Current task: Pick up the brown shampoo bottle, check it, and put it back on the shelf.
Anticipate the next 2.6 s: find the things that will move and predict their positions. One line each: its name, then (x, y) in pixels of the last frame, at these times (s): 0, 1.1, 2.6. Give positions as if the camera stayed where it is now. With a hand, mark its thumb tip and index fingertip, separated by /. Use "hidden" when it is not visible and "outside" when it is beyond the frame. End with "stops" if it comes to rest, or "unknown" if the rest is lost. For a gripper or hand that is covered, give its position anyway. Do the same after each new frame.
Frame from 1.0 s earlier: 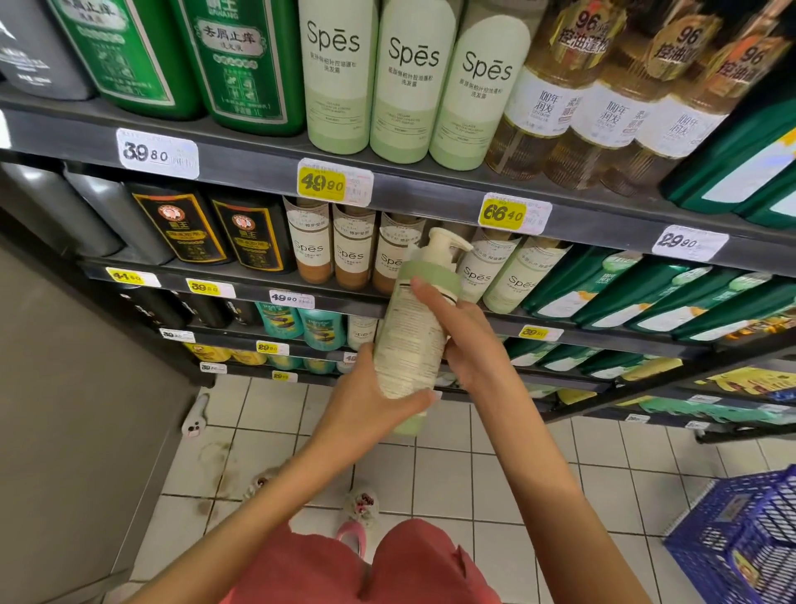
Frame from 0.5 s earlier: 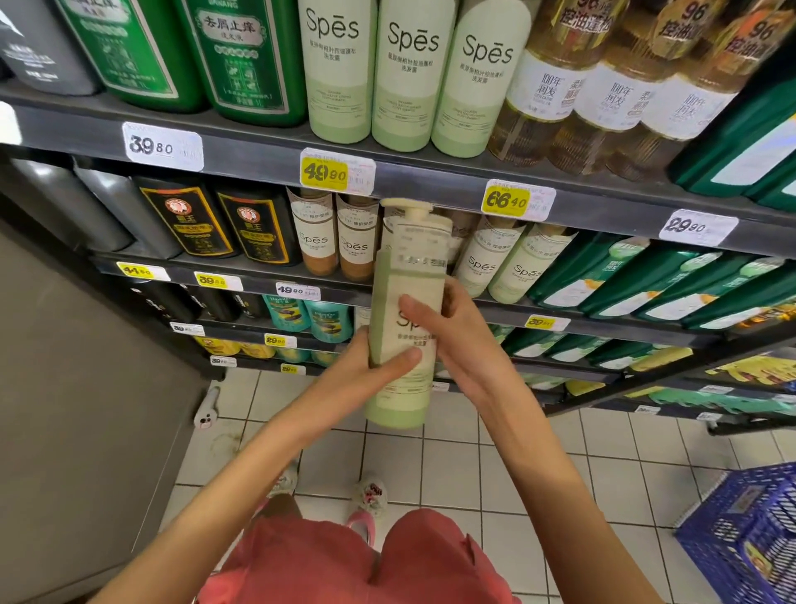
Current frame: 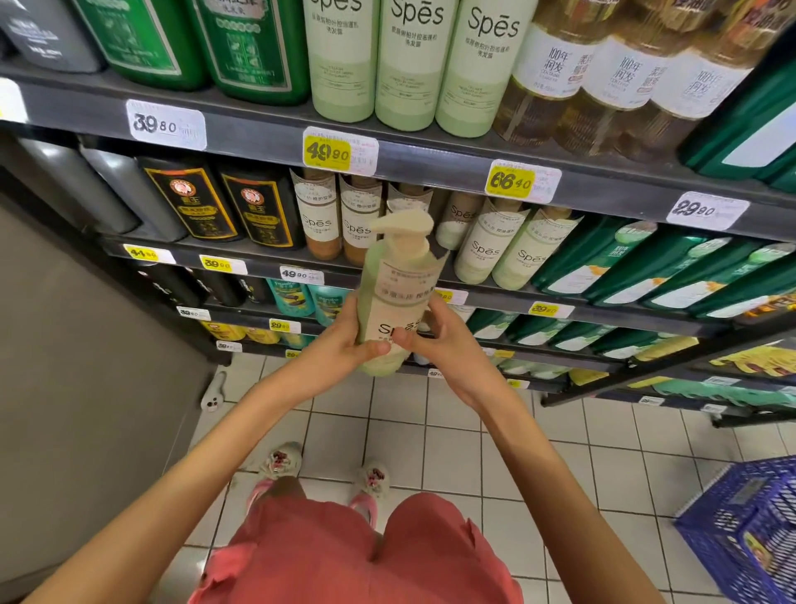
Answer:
pale green Spes pump bottle: (394, 299) (430, 310) (447, 241)
left hand: (390, 344)/(385, 290) (391, 303)/(424, 307) (354, 340)/(370, 334)
right hand: (388, 333)/(395, 291) (408, 324)/(418, 306) (423, 258)/(462, 248)

